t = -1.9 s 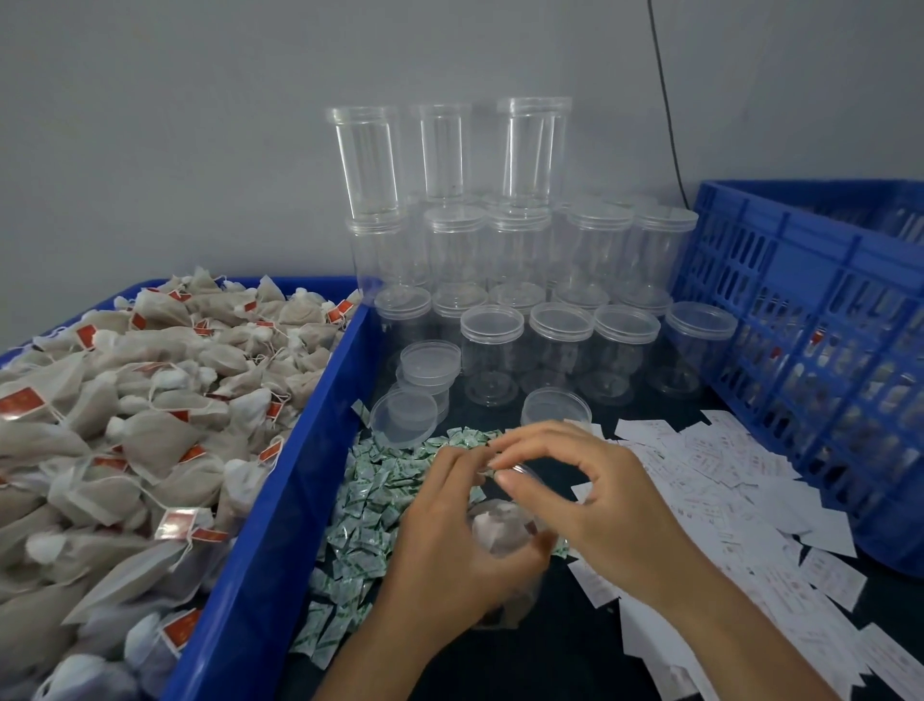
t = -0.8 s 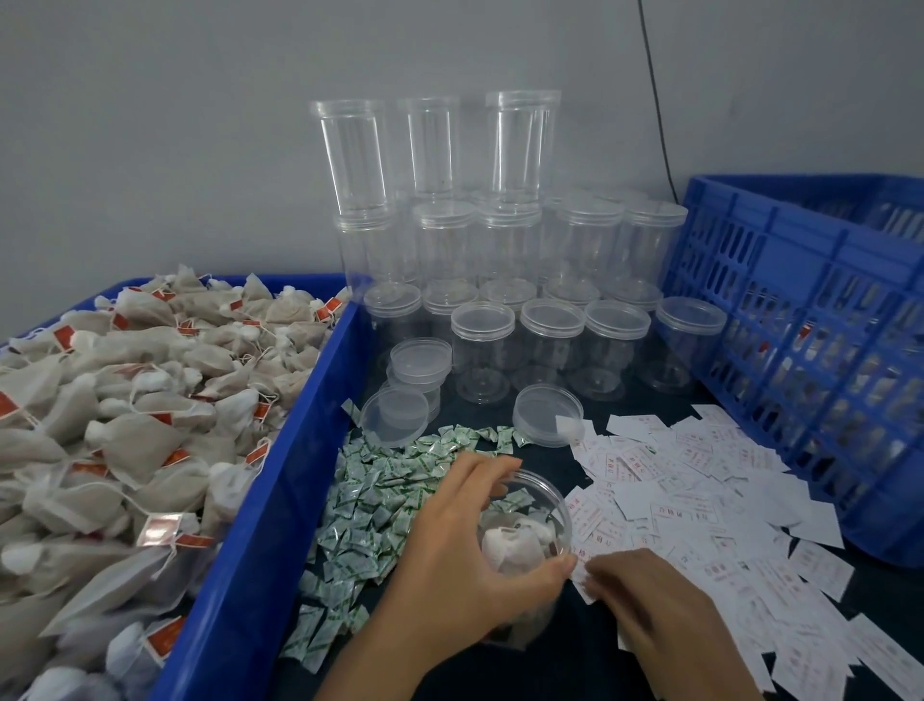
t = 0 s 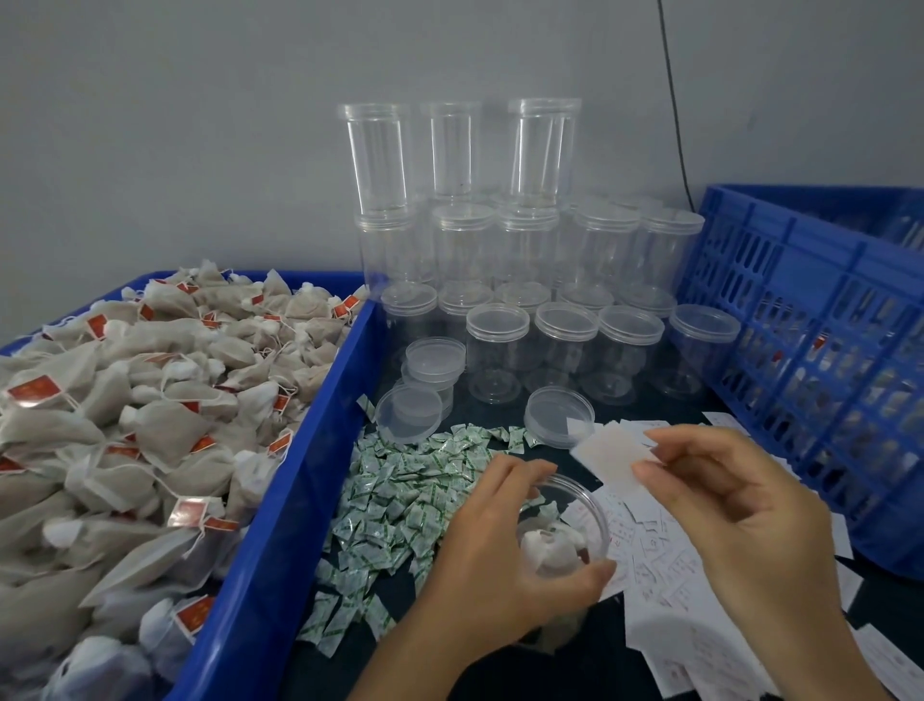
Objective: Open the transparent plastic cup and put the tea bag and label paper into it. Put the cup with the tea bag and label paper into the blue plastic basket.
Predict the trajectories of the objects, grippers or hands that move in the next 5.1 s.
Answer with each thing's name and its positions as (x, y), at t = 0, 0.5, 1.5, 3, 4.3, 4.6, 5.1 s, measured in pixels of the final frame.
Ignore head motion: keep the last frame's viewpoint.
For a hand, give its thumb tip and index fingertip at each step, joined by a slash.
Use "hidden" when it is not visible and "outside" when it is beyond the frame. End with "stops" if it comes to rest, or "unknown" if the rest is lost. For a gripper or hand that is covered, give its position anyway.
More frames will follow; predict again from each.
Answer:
transparent plastic cup: (559, 558) (553, 559) (542, 545) (923, 134) (835, 294) (817, 305) hidden
white label paper: (612, 457) (561, 538) hidden hidden hidden hidden hidden
left hand: (620, 570)/(574, 468) (612, 567)/(572, 461) (599, 594)/(556, 475) (900, 190)/(896, 188) (784, 219)/(828, 221) (787, 221)/(830, 221) (748, 237)/(771, 204)
right hand: (645, 474)/(655, 441) (604, 524)/(582, 531) (592, 558)/(534, 578) (903, 107)/outside (808, 297)/(831, 277) (803, 305)/(835, 310) (779, 164)/(797, 183)

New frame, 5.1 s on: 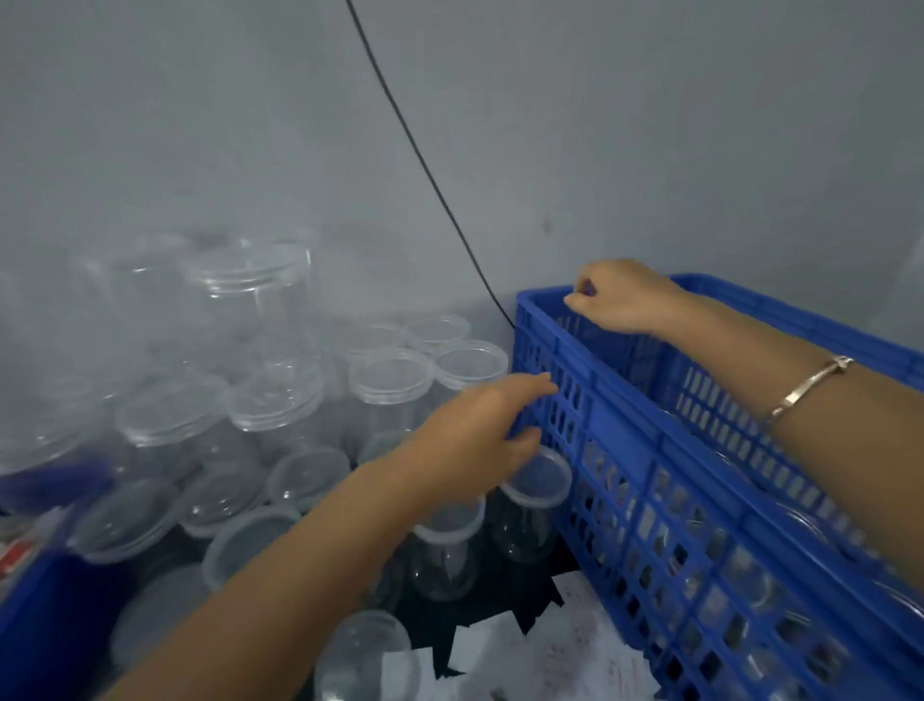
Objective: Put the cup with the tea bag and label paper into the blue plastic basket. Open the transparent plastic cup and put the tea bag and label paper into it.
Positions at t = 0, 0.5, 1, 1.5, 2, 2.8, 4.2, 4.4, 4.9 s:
transparent plastic cup: (261, 327) (261, 327) (295, 317) outside outside outside outside outside outside
clear plastic lid: (248, 266) (248, 266) (289, 256) (151, 666) outside outside outside outside outside
left hand: (540, 423)/(561, 371) (248, 410)/(264, 379) (246, 394)/(159, 303) outside/(120, 645) outside outside outside outside outside
right hand: (569, 295)/(592, 312) (247, 318)/(342, 254) (222, 341)/(333, 276) outside/(206, 590) outside outside outside outside outside

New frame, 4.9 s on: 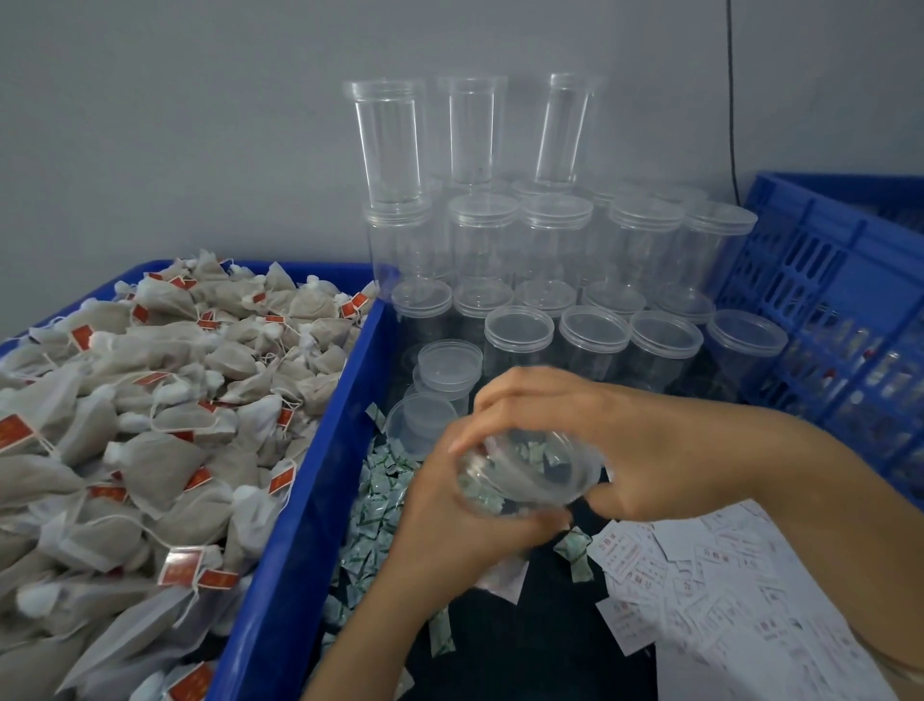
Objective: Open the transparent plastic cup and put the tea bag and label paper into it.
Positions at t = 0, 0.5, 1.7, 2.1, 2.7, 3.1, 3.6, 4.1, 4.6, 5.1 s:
transparent plastic cup: (501, 484) (455, 503) (498, 544) (480, 573) (494, 555) (490, 550) (493, 557) (491, 553) stops
clear plastic lid: (543, 463) (469, 327) (448, 352) stops
tea bag: hidden hidden hidden hidden (294, 383) (370, 338) (471, 492) (494, 575) stops
tea bag: hidden hidden hidden hidden hidden hidden hidden hidden (274, 408) (312, 394)
left hand: (565, 526)/(517, 434) (513, 527)/(451, 444) (529, 571)/(476, 446) (439, 389)/(434, 314) (322, 405)/(321, 391) (372, 350)/(367, 343) (464, 473)/(495, 444) (281, 429)/(277, 400) (300, 374)/(300, 388) (298, 268)/(324, 288)
right hand: (595, 488)/(459, 449) (459, 345)/(486, 328) (470, 624)/(488, 469) (439, 657)/(478, 497) (440, 615)/(503, 484) (439, 621)/(501, 488) (444, 620)/(502, 488) (438, 628)/(501, 484) stops

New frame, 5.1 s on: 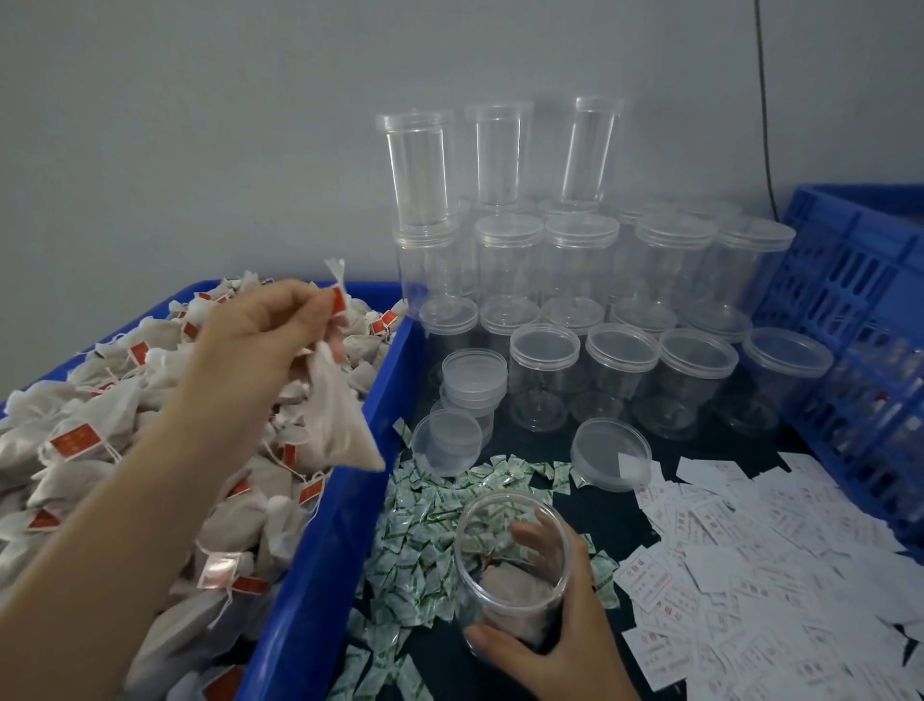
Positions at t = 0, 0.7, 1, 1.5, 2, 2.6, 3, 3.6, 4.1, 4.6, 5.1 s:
transparent plastic cup: (511, 571) (527, 589) (517, 612) (527, 589) (528, 588) (527, 591) (527, 590) (525, 590) (526, 588) (552, 588) (545, 586)
tea bag: (514, 595) (528, 635) hidden hidden hidden hidden hidden hidden hidden hidden hidden
tea bag: (339, 412) (524, 593) (512, 611) (523, 591) (524, 591) (522, 616) (521, 615) (521, 615) hidden hidden hidden
tea bag: hidden hidden hidden (320, 398) (512, 472) (520, 579) (519, 578) (518, 578) hidden hidden hidden
tea bag: hidden hidden hidden hidden hidden hidden (333, 415) (408, 383) (520, 555) (547, 552) (537, 550)
left hand: (329, 293)/(352, 312) (409, 397)/(429, 389) (331, 425)/(344, 415) (333, 406)/(330, 403) (505, 451)/(508, 442) (336, 433)/(342, 393) (339, 424)/(335, 430) (409, 356)/(409, 359) (489, 435)/(495, 422) (335, 445)/(351, 428) (318, 358)/(321, 377)
right hand: (459, 646)/(525, 505) (474, 645)/(536, 513) (463, 696)/(526, 529) (475, 643)/(545, 510) (475, 642)/(542, 509) (471, 644)/(537, 511) (474, 647)/(538, 511) (472, 645)/(537, 510) (470, 646)/(540, 511) (494, 635)/(566, 514) (489, 631)/(556, 511)

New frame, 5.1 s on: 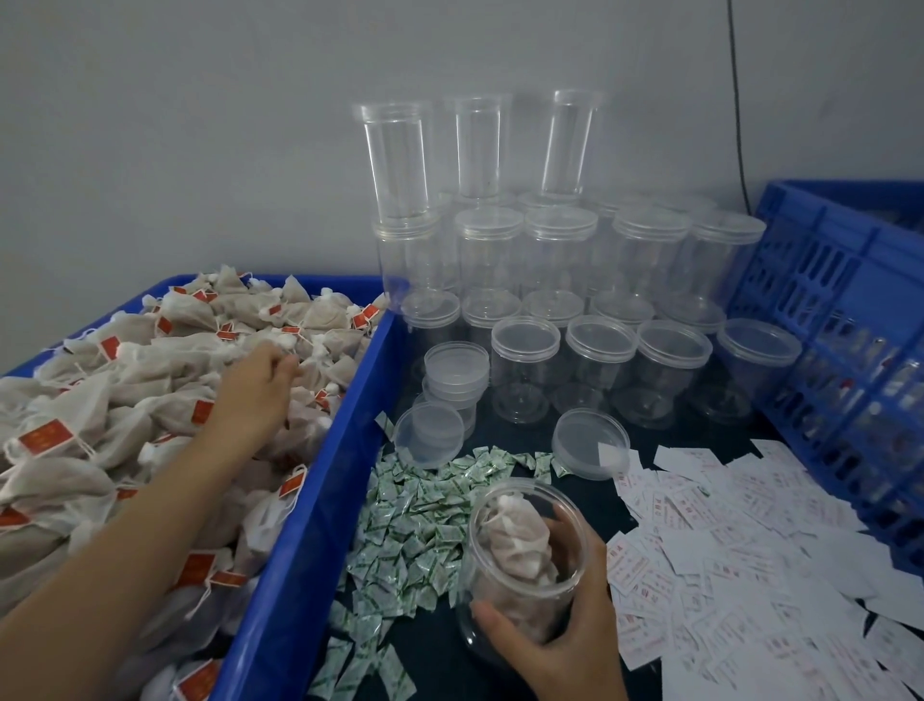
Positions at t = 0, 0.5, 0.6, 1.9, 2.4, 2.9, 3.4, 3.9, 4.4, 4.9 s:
transparent plastic cup: (523, 569) (514, 572) (510, 575) (564, 538) (544, 496) (486, 420) (472, 472) (483, 487) (490, 490) (507, 502)
tea bag: (289, 419) (266, 413) (292, 420) (564, 507) (548, 461) (475, 393) (462, 445) (475, 463) (480, 466) (494, 477)
small green packet: hidden hidden hidden hidden hidden hidden hidden (535, 522) (555, 412) (528, 492)
left hand: (297, 350)/(300, 369) (283, 244)/(299, 273) (322, 212)/(334, 241) (594, 498)/(590, 446) (558, 406)/(553, 386) (541, 432)/(464, 330) (516, 479)/(462, 388) (525, 516)/(480, 411) (540, 514)/(484, 406) (554, 532)/(501, 419)
right hand: (467, 615)/(535, 497) (460, 614)/(528, 495) (455, 619)/(527, 496) (508, 554)/(579, 459) (501, 508)/(560, 430) (489, 532)/(478, 458) (506, 484)/(512, 479) (499, 541)/(497, 499) (555, 424)/(565, 416) (619, 509)/(647, 469)

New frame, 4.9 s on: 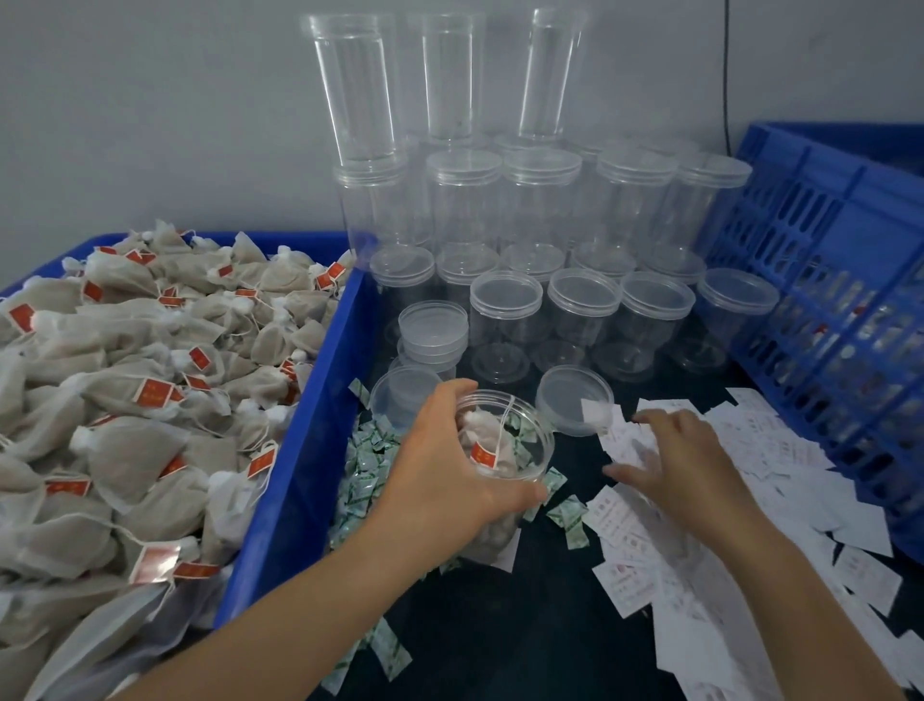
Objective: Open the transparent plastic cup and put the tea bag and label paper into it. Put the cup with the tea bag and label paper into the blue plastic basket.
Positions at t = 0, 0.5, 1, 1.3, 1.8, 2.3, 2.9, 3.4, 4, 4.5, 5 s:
transparent plastic cup: (501, 465) (520, 483) (523, 481) (522, 481) (525, 473) (517, 454) (826, 293) outside outside outside hidden
tea bag: (487, 441) (506, 457) (509, 457) (510, 456) (506, 448) hidden hidden hidden hidden hidden hidden
small green packet: (523, 454) (550, 482) (553, 481) (553, 480) hidden hidden hidden hidden hidden hidden hidden
white label paper: (621, 438) (621, 432) (588, 419) (597, 422) (560, 424) (516, 429) (816, 275) hidden hidden hidden hidden
left hand: (552, 494)/(491, 379) (574, 520)/(515, 395) (574, 519)/(519, 393) (574, 519)/(519, 393) (576, 515)/(521, 388) (568, 498)/(515, 369) (884, 372)/(755, 172) outside outside outside (733, 283)/(751, 281)
right hand: (607, 464)/(632, 422) (601, 444)/(626, 419) (588, 431)/(598, 422) (605, 422)/(605, 431) (566, 416)/(561, 369) (518, 437)/(506, 360) (890, 315)/(789, 171) outside outside outside (873, 164)/(858, 142)

